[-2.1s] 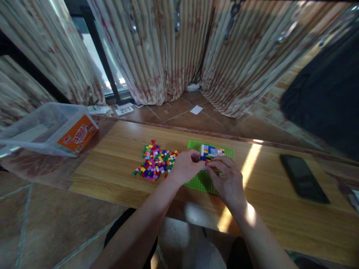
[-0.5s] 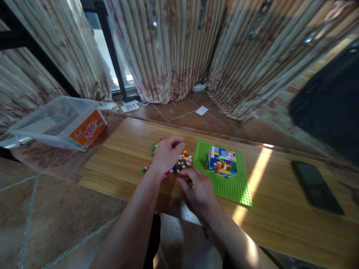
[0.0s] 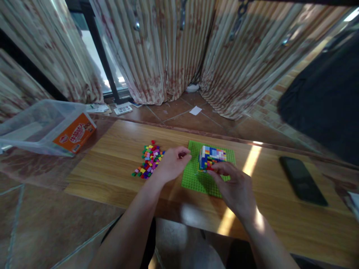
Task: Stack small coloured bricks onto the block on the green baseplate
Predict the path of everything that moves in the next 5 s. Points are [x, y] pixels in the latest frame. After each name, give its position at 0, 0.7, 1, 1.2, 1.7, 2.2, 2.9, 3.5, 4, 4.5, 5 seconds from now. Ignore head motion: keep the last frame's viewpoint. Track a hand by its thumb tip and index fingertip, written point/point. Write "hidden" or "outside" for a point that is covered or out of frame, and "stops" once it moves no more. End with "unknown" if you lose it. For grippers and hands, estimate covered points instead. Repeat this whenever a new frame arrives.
small white brick: hidden hidden hidden hidden hidden hidden [163, 174] [194, 159] [202, 160] stops
left hand: [190, 157]/[192, 156] [203, 162]/[202, 159] [208, 165]/[204, 156] [207, 164]/[203, 155] [204, 158]/[198, 151] [173, 142]/[173, 140] [174, 146]/[176, 143] [191, 155]/[194, 152] [203, 160]/[203, 156] [200, 160]/[202, 159] [202, 163]/[203, 163]
right hand: [210, 171]/[210, 172] [208, 167]/[208, 167] [209, 167]/[209, 165] [210, 167]/[208, 165] [207, 170]/[207, 166] [176, 178]/[173, 176] [167, 176]/[165, 176] [196, 162]/[194, 161] [205, 164]/[201, 162] [215, 167]/[214, 166] [213, 167]/[213, 167]

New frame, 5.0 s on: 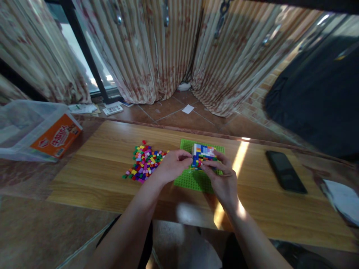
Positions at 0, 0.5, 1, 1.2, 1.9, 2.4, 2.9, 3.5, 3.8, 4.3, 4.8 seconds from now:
green baseplate with multicoloured brick block: [202, 165] [202, 165] [202, 165] [202, 165] [202, 165] [202, 165] [202, 165] [202, 165] [202, 165] [202, 165] [218, 177]
small red brick: hidden hidden hidden hidden hidden [198, 158] [207, 162] [201, 162] hidden hidden hidden
left hand: [193, 161]/[195, 161] [202, 161]/[195, 155] [202, 164]/[194, 156] [203, 164]/[194, 155] [144, 143]/[147, 145] [196, 160]/[198, 157] [205, 164]/[213, 156] [198, 160]/[196, 149] [202, 162]/[198, 148] [202, 163]/[198, 150] [207, 173]/[209, 160]
right hand: [204, 164]/[204, 164] [203, 165]/[205, 166] [204, 165]/[205, 168] [204, 165]/[206, 167] [210, 160]/[209, 161] [220, 156]/[216, 154] [211, 165]/[206, 162] [208, 164]/[207, 163] [207, 164]/[207, 164] [213, 159]/[214, 153] [231, 154]/[225, 158]

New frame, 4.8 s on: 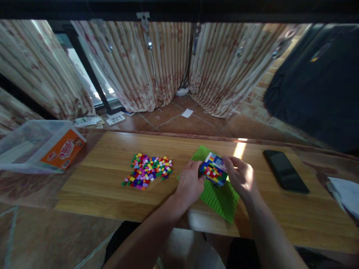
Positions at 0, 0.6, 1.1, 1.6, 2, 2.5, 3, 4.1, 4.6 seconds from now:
green baseplate with multicoloured brick block: [213, 180] [204, 179] [203, 178] [200, 179] [199, 178] stops
tiny pale brick: hidden hidden [170, 162] [176, 161] [194, 169] stops
left hand: [202, 176]/[204, 164] [189, 163]/[195, 156] [169, 165]/[172, 164] [175, 162]/[176, 164] [194, 170]/[195, 172] [196, 171]/[197, 172] [195, 174]/[196, 174] [193, 173]/[194, 172] [195, 173]/[195, 175]
right hand: [223, 157]/[220, 161] [212, 159]/[212, 163] [211, 159]/[212, 162] [210, 158]/[208, 161] stops

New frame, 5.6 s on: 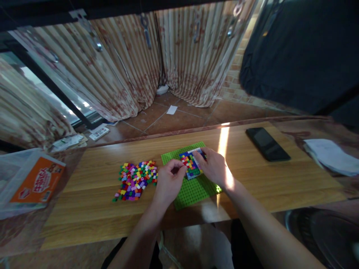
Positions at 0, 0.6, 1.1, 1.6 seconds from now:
left hand: [186, 167]/[186, 169] [187, 168]/[185, 170] [181, 164]/[182, 167] [172, 169]/[176, 168]

